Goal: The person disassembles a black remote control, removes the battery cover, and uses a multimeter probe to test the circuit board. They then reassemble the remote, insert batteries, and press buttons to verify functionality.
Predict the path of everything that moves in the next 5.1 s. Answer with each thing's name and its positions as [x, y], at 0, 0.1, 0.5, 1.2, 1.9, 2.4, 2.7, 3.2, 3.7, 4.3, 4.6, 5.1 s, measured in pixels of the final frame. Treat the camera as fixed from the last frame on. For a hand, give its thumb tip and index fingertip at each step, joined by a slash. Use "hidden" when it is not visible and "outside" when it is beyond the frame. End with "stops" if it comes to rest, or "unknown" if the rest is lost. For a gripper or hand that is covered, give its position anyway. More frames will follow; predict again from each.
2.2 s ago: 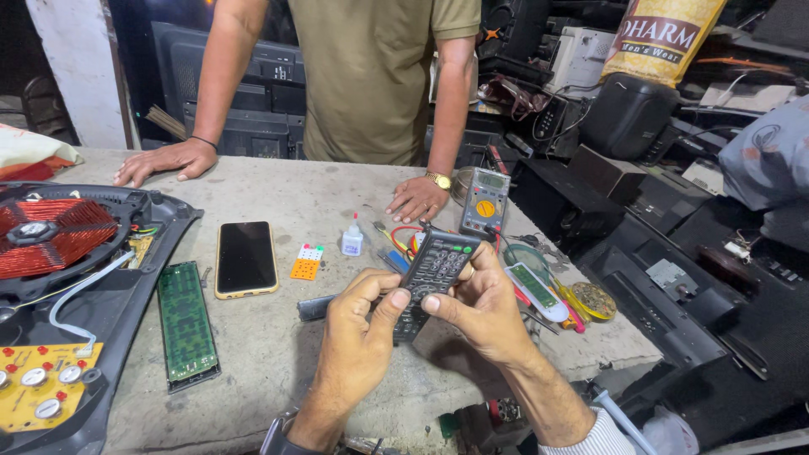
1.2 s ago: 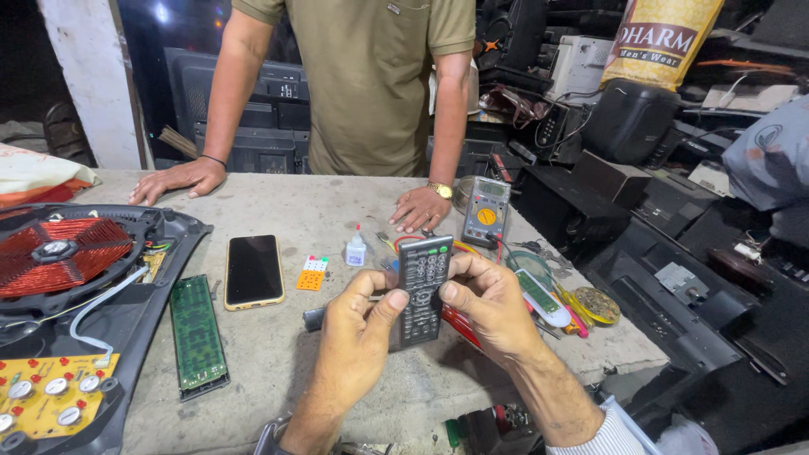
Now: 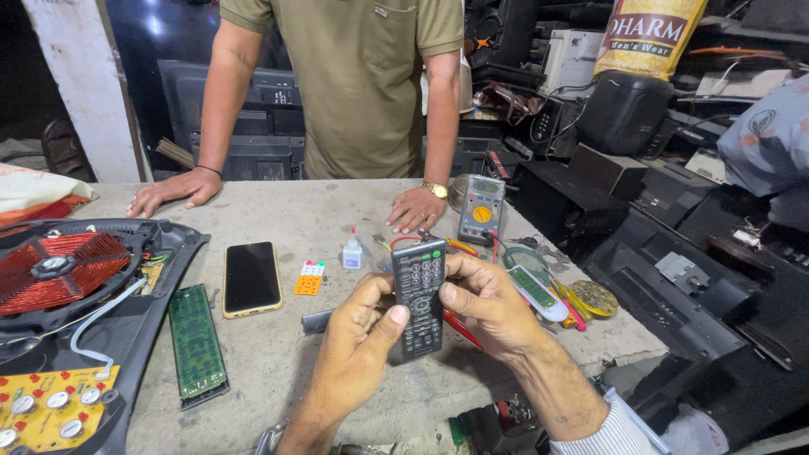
black remote front shell with keypad: [418, 300] [418, 299] [420, 298] [412, 301] [406, 308] [410, 310] [411, 309] [405, 317] [401, 322] [396, 298] [384, 327] [380, 353]
left hand: [403, 307]/[413, 288] [402, 309]/[414, 288] [404, 308]/[408, 283] [401, 298]/[399, 283] [396, 300]/[395, 284] [401, 305]/[399, 291] [397, 303]/[399, 290] [397, 306]/[397, 296] [391, 314]/[394, 299] [401, 319]/[392, 303] [371, 345]/[371, 327] [375, 353]/[371, 347]
right hand: [446, 291]/[429, 277] [445, 294]/[427, 277] [447, 288]/[428, 276] [433, 290]/[424, 278] [426, 293]/[418, 282] [429, 294]/[422, 285] [431, 294]/[423, 285] [425, 299]/[419, 292] [421, 302]/[414, 297] [417, 306]/[409, 289] [413, 320]/[405, 294] [399, 346]/[387, 340]

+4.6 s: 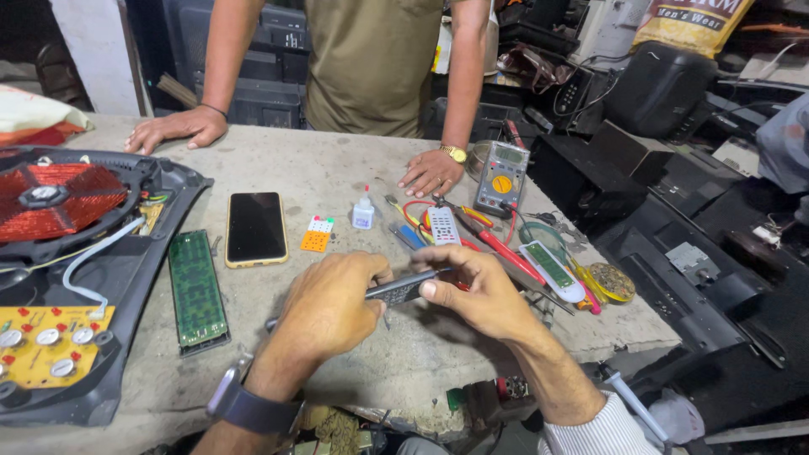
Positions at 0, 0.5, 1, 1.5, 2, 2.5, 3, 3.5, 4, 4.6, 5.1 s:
black remote front shell with keypad: [394, 291] [387, 317] [383, 313] [365, 323] [373, 332] [377, 353] [369, 353] [364, 356] [373, 321] stops
left hand: [379, 308]/[380, 290] [382, 316]/[377, 310] [381, 304]/[375, 303] [356, 322]/[358, 315] [351, 337]/[357, 332] [357, 389]/[359, 343] [361, 387]/[346, 327] [362, 387]/[343, 332] [361, 348]/[359, 319] [342, 340]/[348, 324] [343, 338]/[346, 323]
right hand: [426, 286]/[419, 259] [406, 312]/[394, 304] [398, 304]/[390, 302] [404, 311]/[393, 311] [409, 326]/[393, 310] [398, 382]/[383, 334] [396, 379]/[381, 335] [395, 383]/[380, 340] [405, 330]/[396, 321] [413, 332]/[395, 318] [406, 334]/[395, 320]

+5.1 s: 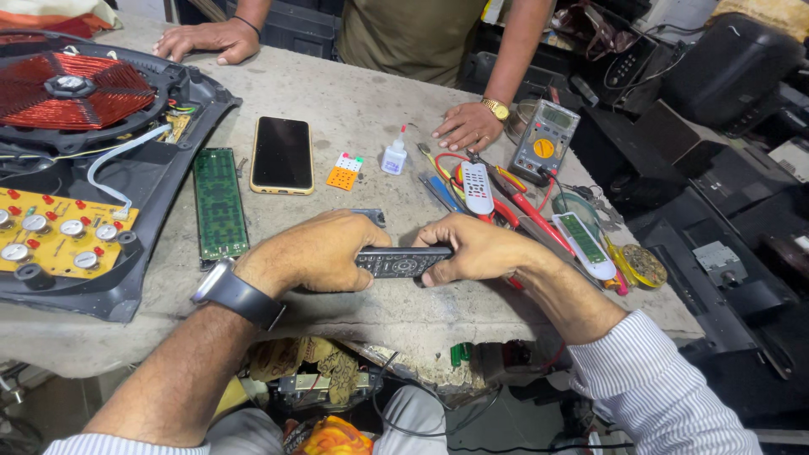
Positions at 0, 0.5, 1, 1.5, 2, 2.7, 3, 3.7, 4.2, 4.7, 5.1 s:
black remote front shell with keypad: [394, 263] [393, 262] [403, 276] [415, 289] [411, 281] [421, 286] [421, 286] [420, 285] [422, 286] [421, 287] [401, 290]
small metal blade: [405, 253] [405, 253] [405, 253] [405, 253] [446, 205] [425, 306] [420, 308] [414, 304] [413, 302] [422, 315] hidden
left hand: [362, 280]/[367, 265] [364, 281]/[372, 265] [412, 295]/[407, 253] [408, 301]/[409, 282] [411, 278]/[402, 280] [422, 286]/[419, 283] [421, 285]/[417, 284] [420, 285]/[413, 286] [419, 286]/[415, 289] [420, 284]/[424, 281] [410, 268]/[407, 250]
right hand: [425, 286]/[415, 271] [419, 284]/[420, 272] [415, 301]/[415, 280] [413, 258]/[404, 232] [437, 221]/[452, 212] [438, 318]/[445, 302] [432, 330]/[439, 317] [420, 326]/[427, 317] [424, 325]/[426, 316] [434, 325]/[446, 320] [461, 276]/[467, 271]

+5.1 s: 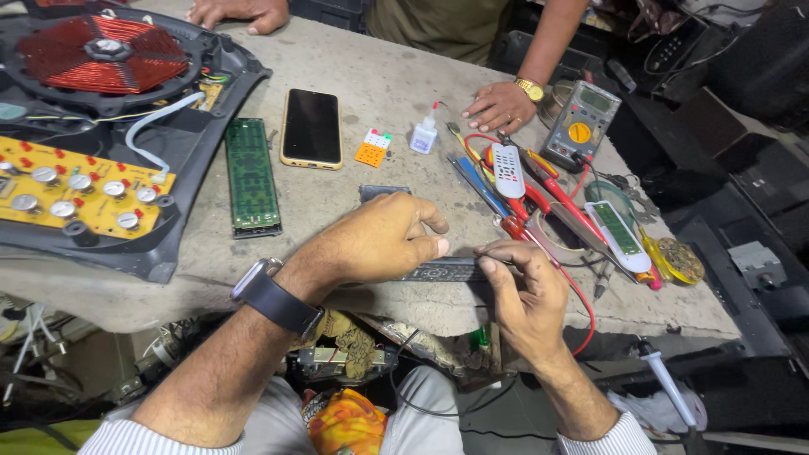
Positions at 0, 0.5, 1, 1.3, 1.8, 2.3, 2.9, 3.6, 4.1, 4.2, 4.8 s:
small metal blade: hidden hidden hidden hidden [415, 277] [410, 279] [422, 279] [418, 280] [438, 281] [437, 282] [432, 284]
left hand: [439, 249]/[435, 231] [380, 268]/[402, 249] [386, 271]/[412, 247] [386, 259]/[404, 228] [387, 263]/[391, 222] [387, 264]/[393, 223] [386, 266]/[398, 228] [387, 265]/[395, 233] [387, 269]/[404, 231] [388, 270]/[406, 233] [389, 274]/[400, 250]
right hand: [489, 260]/[496, 254] [481, 260]/[488, 256] [481, 261]/[487, 255] [479, 274]/[493, 270] [412, 284]/[424, 287] [412, 283]/[425, 287] [421, 285]/[434, 289] [420, 289]/[430, 291] [439, 284]/[454, 290] [437, 286]/[453, 291] [433, 291]/[446, 295]

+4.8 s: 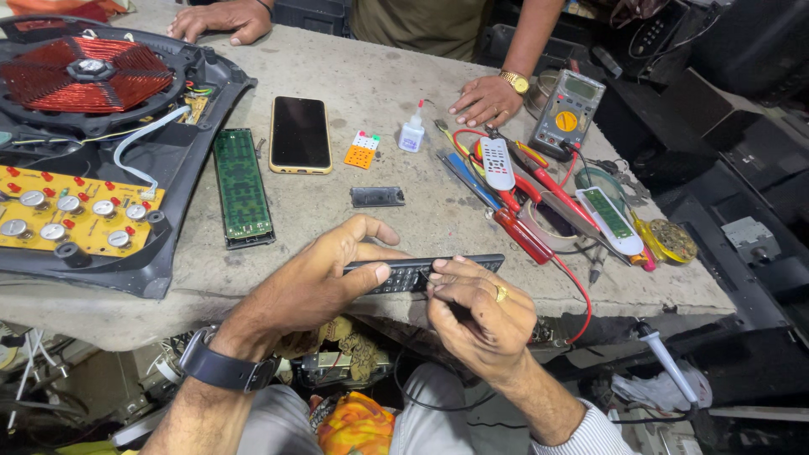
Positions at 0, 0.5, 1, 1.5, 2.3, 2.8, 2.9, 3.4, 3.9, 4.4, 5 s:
black remote front shell with keypad: [420, 274] [420, 276] [421, 272] [413, 280] [425, 281] [403, 266] [401, 294] [433, 305] [451, 246] [353, 223] [366, 181]
remote back shell with green circuit board: [243, 187] [243, 187] [243, 187] [243, 187] [243, 187] [243, 187] [243, 187] [243, 187] [237, 161] [262, 197] [322, 193]
small metal blade: [427, 281] [458, 281] hidden hidden [494, 241] [494, 241] [494, 241] [494, 241] [494, 241] [494, 241] hidden
left hand: [385, 274]/[394, 249] [384, 274]/[397, 247] [378, 283]/[394, 236] [354, 314]/[395, 262] [388, 330]/[383, 195] [357, 334]/[294, 245] [362, 354]/[288, 278] [353, 352]/[330, 291] [265, 216]/[196, 165] [292, 227]/[267, 207] [327, 195]/[332, 181]
right hand: [429, 287]/[442, 291] [470, 280]/[487, 283] [504, 263]/[496, 240] [466, 305]/[443, 272] [393, 354]/[402, 288] [485, 329]/[472, 301] [469, 324]/[441, 296] [493, 294]/[452, 261] [490, 206]/[435, 208] [374, 175]/[338, 195] [376, 140]/[352, 159]

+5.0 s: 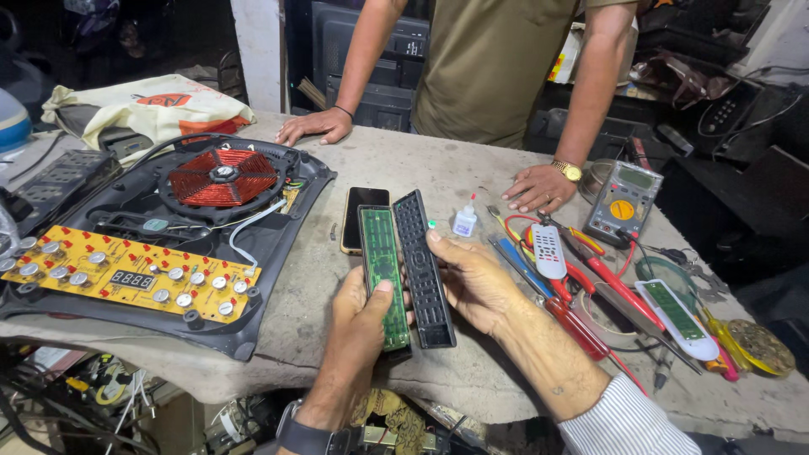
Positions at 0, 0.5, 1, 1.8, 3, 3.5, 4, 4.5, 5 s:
black remote front shell with keypad: [423, 269] [418, 277] [409, 281] [425, 247] [465, 281] [458, 290] [445, 281] [458, 293] [461, 302]
remote back shell with green circuit board: [384, 278] [389, 276] [397, 274] [412, 245] [451, 275] [447, 281] [433, 274] [441, 289] [443, 298]
left hand: [389, 280]/[394, 267] [384, 278]/[395, 255] [402, 276]/[395, 243] [416, 297]/[392, 244] [433, 309]/[430, 258] [451, 308]/[444, 281] [440, 297]/[413, 247] [441, 310]/[442, 263] [445, 329]/[450, 273]
right hand: [435, 235]/[412, 249] [423, 245]/[408, 253] [412, 258]/[411, 253] [416, 264]/[417, 231] [440, 311]/[462, 249] [468, 299]/[455, 253] [476, 277]/[452, 253] [462, 324]/[491, 262] [458, 334]/[488, 266]

